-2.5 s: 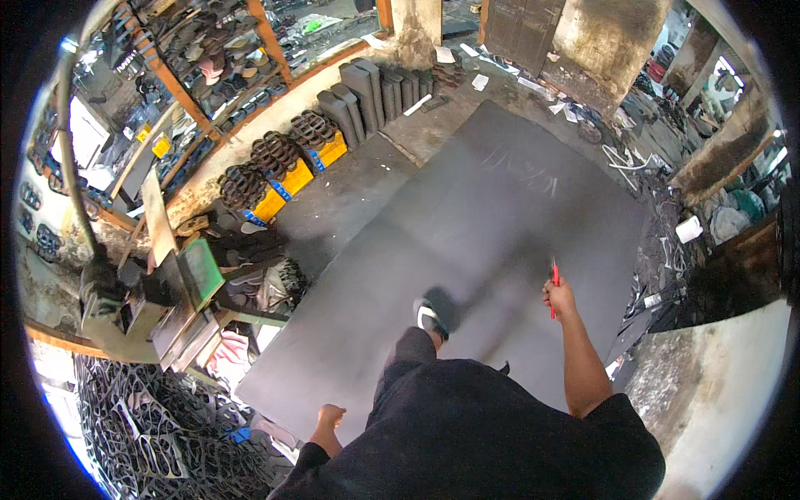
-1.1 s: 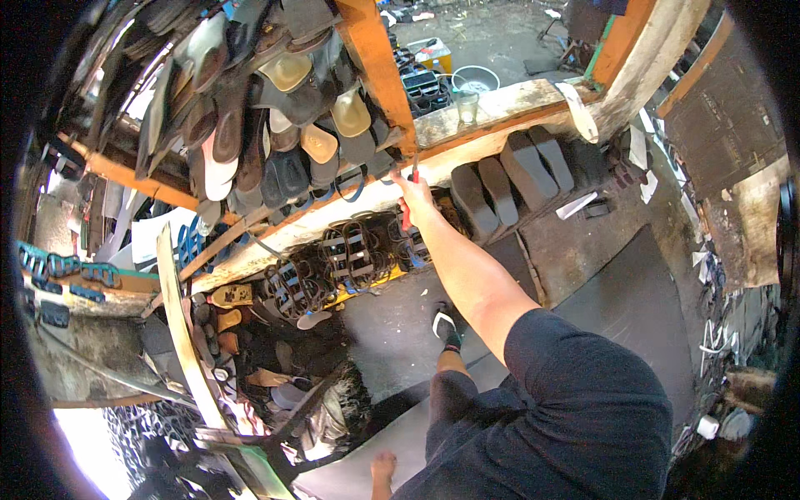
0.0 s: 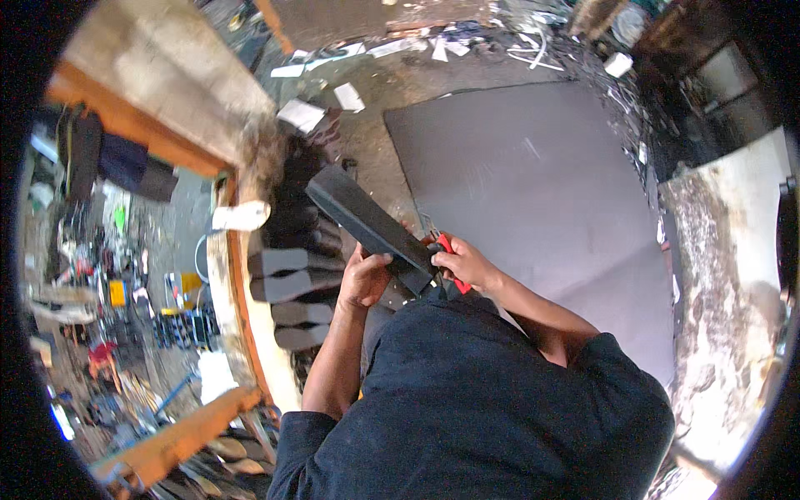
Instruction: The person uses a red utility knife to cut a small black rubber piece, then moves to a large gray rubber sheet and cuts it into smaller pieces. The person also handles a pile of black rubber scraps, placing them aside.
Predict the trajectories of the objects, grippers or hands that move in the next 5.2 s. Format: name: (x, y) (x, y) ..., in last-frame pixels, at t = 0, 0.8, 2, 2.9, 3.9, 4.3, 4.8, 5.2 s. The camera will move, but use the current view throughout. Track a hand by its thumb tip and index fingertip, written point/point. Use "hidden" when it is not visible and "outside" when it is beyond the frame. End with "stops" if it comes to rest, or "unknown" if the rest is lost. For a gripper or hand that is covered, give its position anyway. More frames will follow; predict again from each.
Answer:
red utility knife: (449, 255) (450, 93) (418, 42) (353, 133) (372, 116) (392, 108) (452, 94) (533, 91)
bunch of flat black rubber pieces: (371, 227) (422, 80) (439, 48) (370, 153) (381, 175) (381, 175) (381, 175) hidden
large gray rubber sheet: (550, 225) (550, 225) (550, 225) (550, 225) (465, 151) (508, 269) stops
left hand: (388, 251)/(386, 223) (420, 74)/(426, 73) (433, 31)/(438, 42) (390, 72)/(394, 75) (392, 107)/(399, 106) (407, 88)/(415, 83) (447, 50)/(447, 48) (518, 56)/(514, 55)
right hand: (430, 257)/(423, 244) (433, 89)/(439, 92) (417, 28)/(421, 44) (366, 122)/(356, 135) (372, 109)/(368, 116) (390, 101)/(390, 110) (447, 88)/(445, 92) (528, 87)/(528, 91)

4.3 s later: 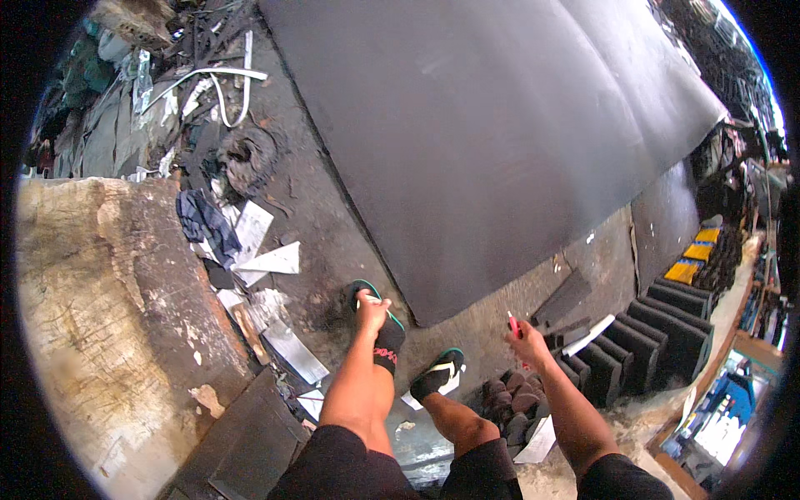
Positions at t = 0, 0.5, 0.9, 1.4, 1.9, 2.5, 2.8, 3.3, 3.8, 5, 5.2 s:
red utility knife: (514, 326) (479, 224) (377, 52) (280, 1) outside (274, 4) (265, 3) (251, 27) (264, 3) (267, 12) (269, 13)
large gray rubber sheet: (494, 131) (494, 131) (494, 131) (494, 131) outside outside outside (468, 64) stops
left hand: (387, 303)/(367, 290) (289, 250)/(276, 250) (255, 98)/(250, 107) (257, 18)/(258, 24) (269, 6)/(271, 9) outside outside (256, 5)/(258, 5) (267, 18)/(269, 21) (265, 10)/(266, 12) (264, 8)/(266, 11)
right hand: (504, 336)/(511, 328) (472, 237)/(478, 239) (373, 58)/(383, 59) (276, 3)/(282, 4) (268, 1)/(273, 1) (262, 15)/(271, 13) (259, 6)/(266, 7) (249, 27)/(256, 28) (263, 5)/(269, 4) (266, 12)/(272, 13) (268, 15)/(273, 15)

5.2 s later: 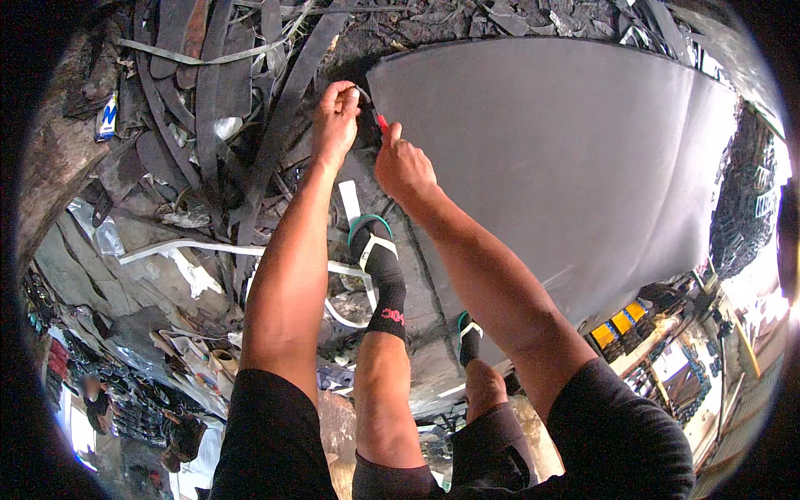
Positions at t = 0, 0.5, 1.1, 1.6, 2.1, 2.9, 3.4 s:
red utility knife: (380, 122) (387, 145) (410, 204) (404, 208) (413, 218) (441, 288) (451, 314)
thin dark rubber strip: (364, 100) (371, 120) (385, 224) (375, 165) (372, 185) (429, 333) (444, 338)
left hand: (358, 89)/(357, 86) (363, 97)/(358, 94) (342, 210)/(337, 194) (391, 189)/(371, 179) (400, 196)/(394, 190) (397, 342)/(395, 338) (379, 392)/(367, 384)
right hand: (387, 147)/(393, 144) (395, 164)/(401, 157) (415, 224)/(420, 211) (412, 225)/(417, 212) (422, 238)/(425, 227) (445, 301)/(447, 292) (454, 326)/(459, 314)

